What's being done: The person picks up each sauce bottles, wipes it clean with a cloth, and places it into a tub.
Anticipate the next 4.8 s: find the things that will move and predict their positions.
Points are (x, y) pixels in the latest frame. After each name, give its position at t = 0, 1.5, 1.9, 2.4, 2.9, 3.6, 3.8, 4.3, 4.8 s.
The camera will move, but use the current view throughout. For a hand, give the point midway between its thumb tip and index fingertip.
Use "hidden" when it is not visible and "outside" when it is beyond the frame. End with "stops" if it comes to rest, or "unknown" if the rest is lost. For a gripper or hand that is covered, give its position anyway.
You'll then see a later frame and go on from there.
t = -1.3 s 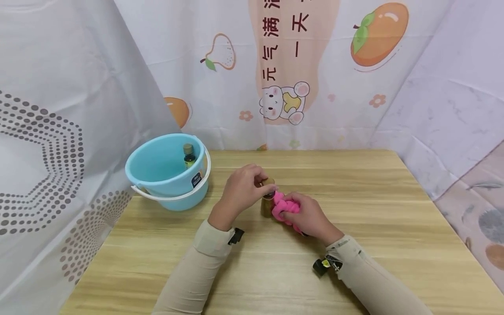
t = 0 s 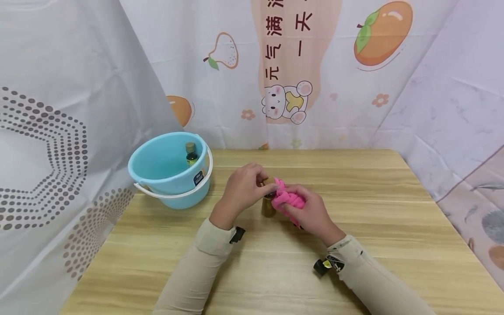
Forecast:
brown sauce bottle: (269, 199) (267, 198) (267, 192) (219, 148) (177, 138) (180, 162) (180, 163) stops
left hand: (270, 186) (269, 186) (267, 180) (217, 128) (170, 113) (175, 147) (175, 151) (174, 160) (176, 162)
right hand: (280, 200) (280, 204) (292, 195) stops

